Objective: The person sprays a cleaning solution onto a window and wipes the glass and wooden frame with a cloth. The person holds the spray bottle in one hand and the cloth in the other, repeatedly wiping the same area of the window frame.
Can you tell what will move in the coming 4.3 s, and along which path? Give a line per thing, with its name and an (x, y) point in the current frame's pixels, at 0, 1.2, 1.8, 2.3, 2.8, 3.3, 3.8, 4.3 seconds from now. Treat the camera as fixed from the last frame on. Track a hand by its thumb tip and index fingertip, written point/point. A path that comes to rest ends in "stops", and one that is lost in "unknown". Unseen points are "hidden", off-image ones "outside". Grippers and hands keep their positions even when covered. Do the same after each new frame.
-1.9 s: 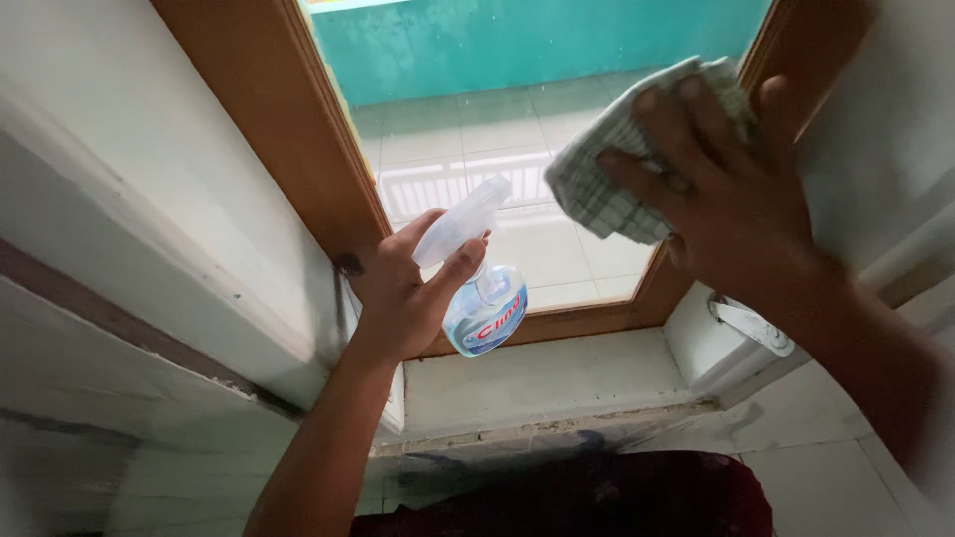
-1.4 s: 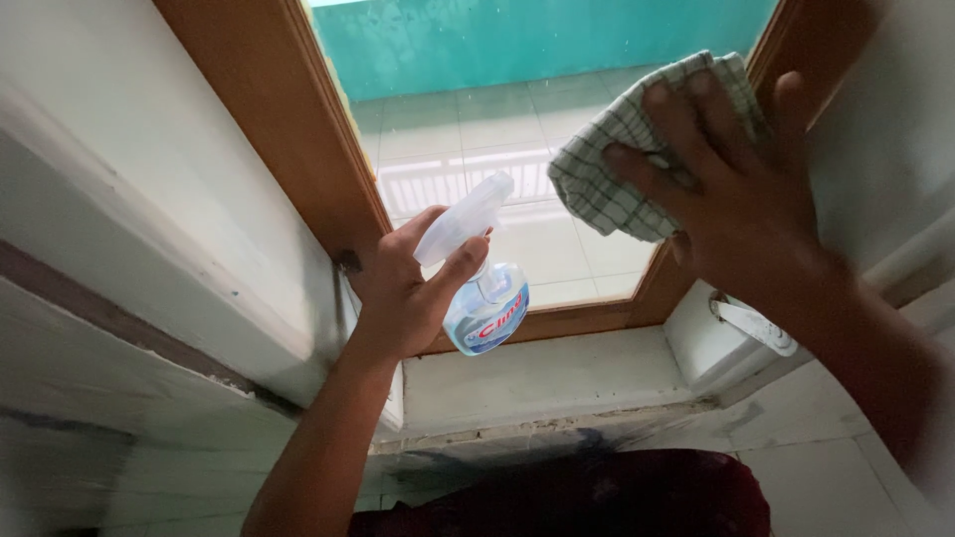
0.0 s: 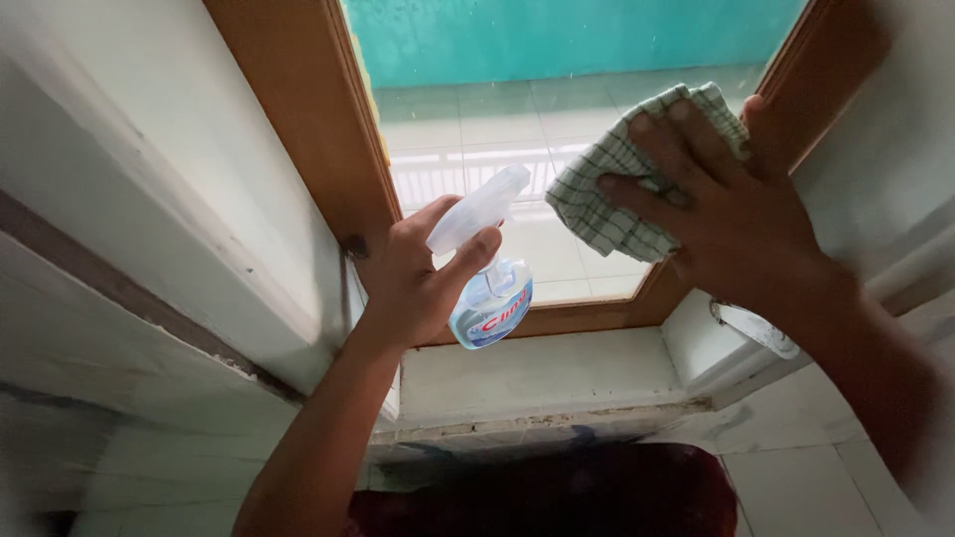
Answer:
green checkered cloth: (646, 173) (656, 164) (674, 143) (669, 145) (668, 152) (653, 166) (651, 174) (678, 145)
right hand: (670, 238)/(607, 181) (678, 238)/(619, 170) (690, 217)/(633, 142) (679, 203)/(627, 146) (678, 213)/(621, 157) (669, 232)/(612, 176) (660, 245)/(608, 192) (698, 206)/(639, 146)

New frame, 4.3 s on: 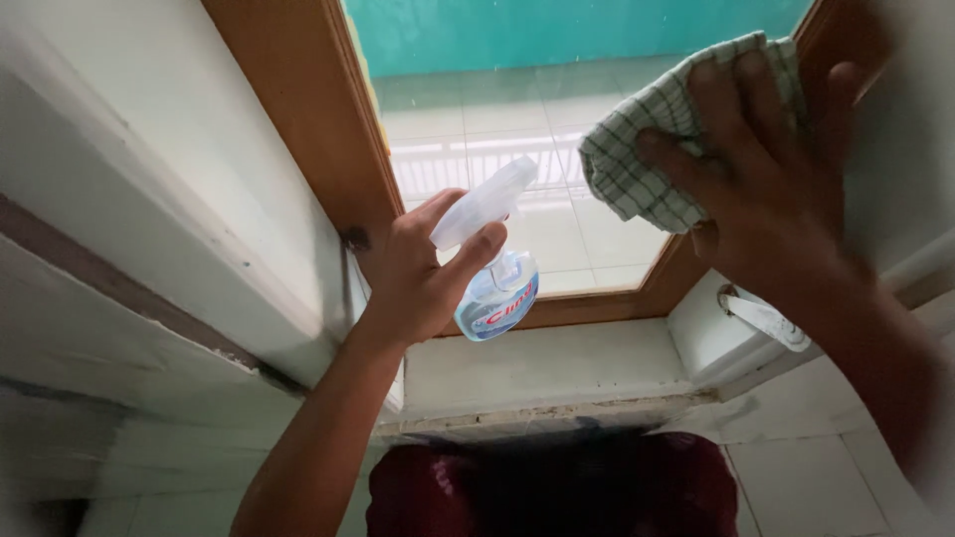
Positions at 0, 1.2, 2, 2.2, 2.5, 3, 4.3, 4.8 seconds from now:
green checkered cloth: (685, 134) (667, 159) (663, 169) (694, 128) (670, 156) (694, 130) (679, 147) (664, 170)
right hand: (705, 197)/(644, 135) (682, 220)/(624, 171) (662, 232)/(622, 178) (712, 210)/(659, 118) (685, 233)/(626, 168) (714, 201)/(655, 118) (708, 224)/(642, 148) (677, 242)/(626, 181)

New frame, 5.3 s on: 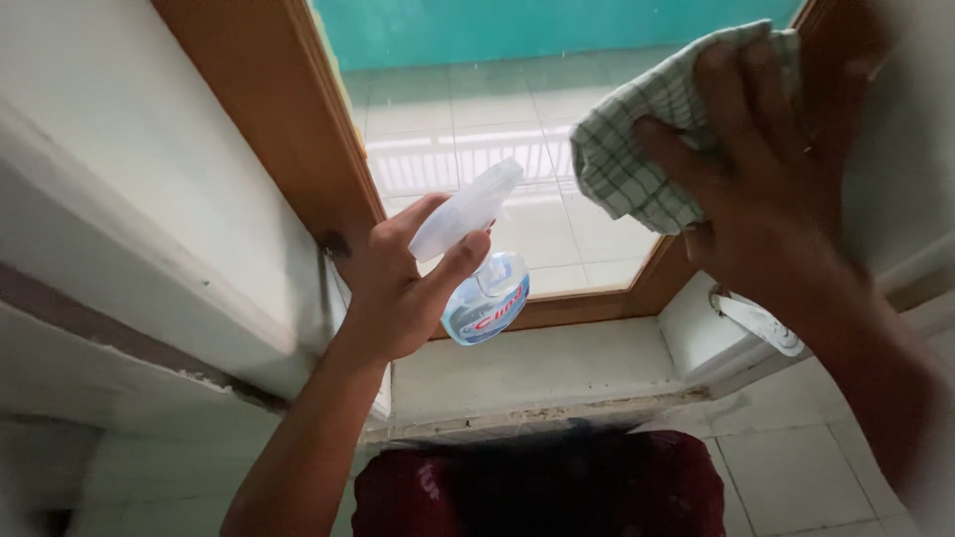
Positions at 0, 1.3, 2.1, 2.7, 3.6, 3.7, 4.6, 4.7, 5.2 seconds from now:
right hand: (707, 221)/(644, 124) (704, 221)/(647, 125) (700, 216)/(641, 125) (692, 207)/(632, 136) (707, 201)/(648, 119) (704, 216)/(641, 135) (691, 202)/(642, 115) (706, 212)/(643, 121) (699, 215)/(643, 130)

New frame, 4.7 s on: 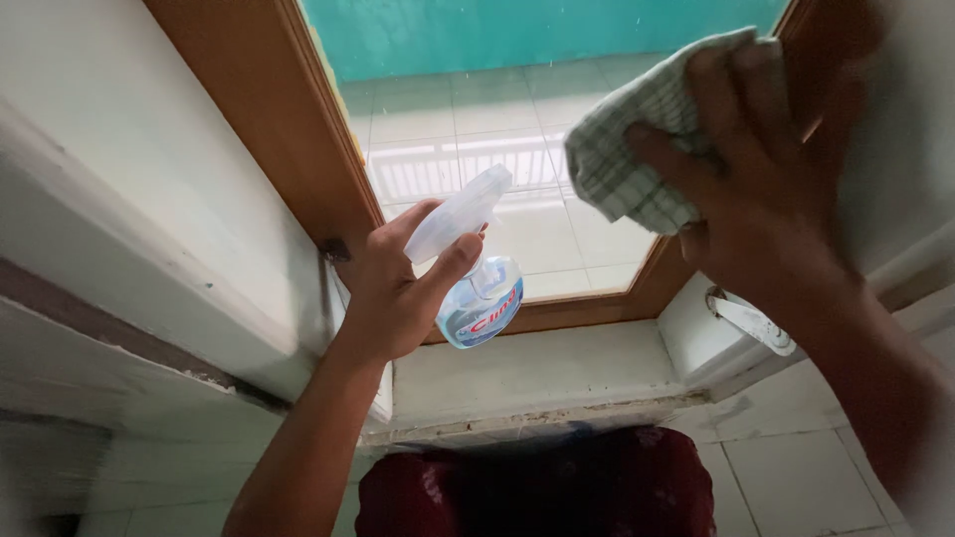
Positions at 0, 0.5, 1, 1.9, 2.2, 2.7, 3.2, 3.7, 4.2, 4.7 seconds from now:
clear Cling spray bottle: (473, 276) (474, 278) (474, 277) (476, 281) (474, 281) (472, 281) (470, 283) (484, 308) (480, 278) (466, 250)
green checkered cloth: (670, 133) (668, 139) (645, 166) (664, 144) (646, 173) (641, 177) (661, 148) (644, 175) (637, 171) (631, 166)
left hand: (476, 245)/(480, 228) (477, 245)/(481, 227) (477, 243)/(484, 229) (483, 248)/(484, 235) (479, 250)/(486, 236) (477, 247)/(481, 232) (479, 250)/(483, 242) (495, 278)/(491, 255) (514, 258)/(490, 227) (450, 236)/(460, 198)
right hand: (701, 213)/(636, 125) (694, 216)/(636, 134) (661, 233)/(607, 180) (669, 212)/(631, 145) (660, 239)/(606, 186) (665, 263)/(601, 194) (669, 194)/(625, 138) (659, 211)/(644, 171) (627, 235)/(610, 162) (545, 238)/(601, 151)

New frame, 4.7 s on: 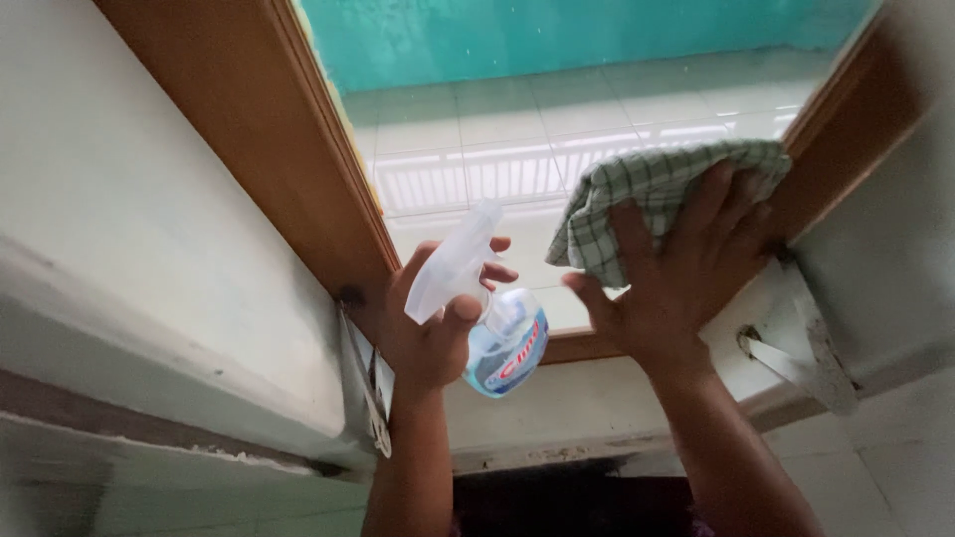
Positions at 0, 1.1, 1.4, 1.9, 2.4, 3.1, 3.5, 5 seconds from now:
clear Cling spray bottle: (489, 313) (511, 316) (512, 326) (508, 334) (508, 327) (501, 338) stops
green checkered cloth: (654, 206) (643, 207) (645, 219) (650, 218) (629, 246) (638, 236) (641, 249) (619, 245)
left hand: (475, 309)/(480, 252) (489, 303)/(487, 240) (487, 313)/(492, 266) (480, 316)/(498, 277) (490, 324)/(503, 276) (490, 324)/(502, 278) stops
right hand: (564, 277)/(622, 191) (582, 247)/(606, 195) (576, 259)/(605, 214) (583, 263)/(602, 205) (570, 287)/(584, 236) (595, 276)/(612, 233) (613, 277)/(622, 252) (597, 275)/(614, 226)

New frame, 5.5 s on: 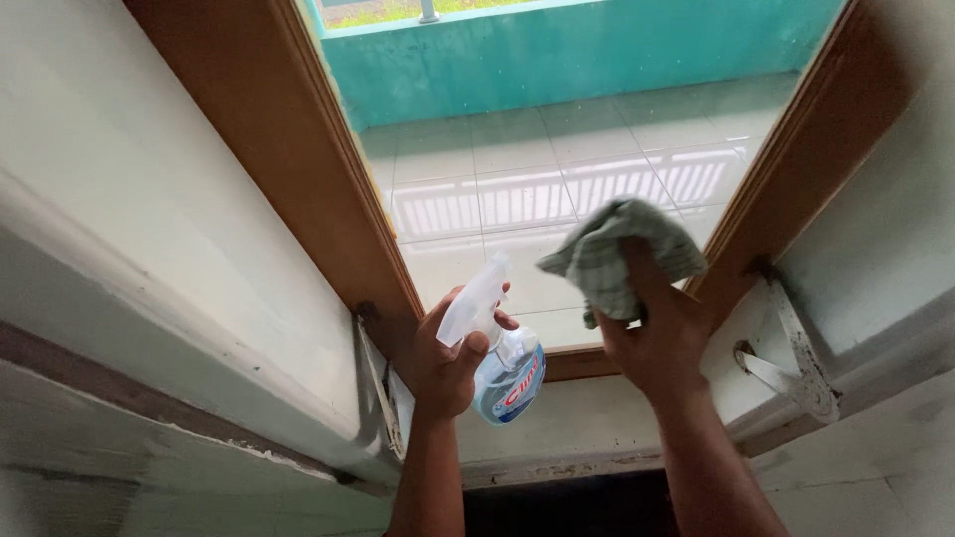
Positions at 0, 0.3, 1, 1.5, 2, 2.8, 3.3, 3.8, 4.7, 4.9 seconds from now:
green checkered cloth: (624, 258) (636, 252) (647, 247) (619, 262) (618, 263) (616, 265) (635, 253) (634, 254) (606, 277) (608, 274)
right hand: (599, 278)/(620, 240) (607, 282)/(635, 243) (618, 276)/(649, 236) (600, 284)/(614, 252) (599, 296)/(614, 247) (599, 305)/(612, 236) (617, 296)/(640, 229) (608, 293)/(651, 227) (590, 310)/(606, 250) (591, 312)/(608, 248)

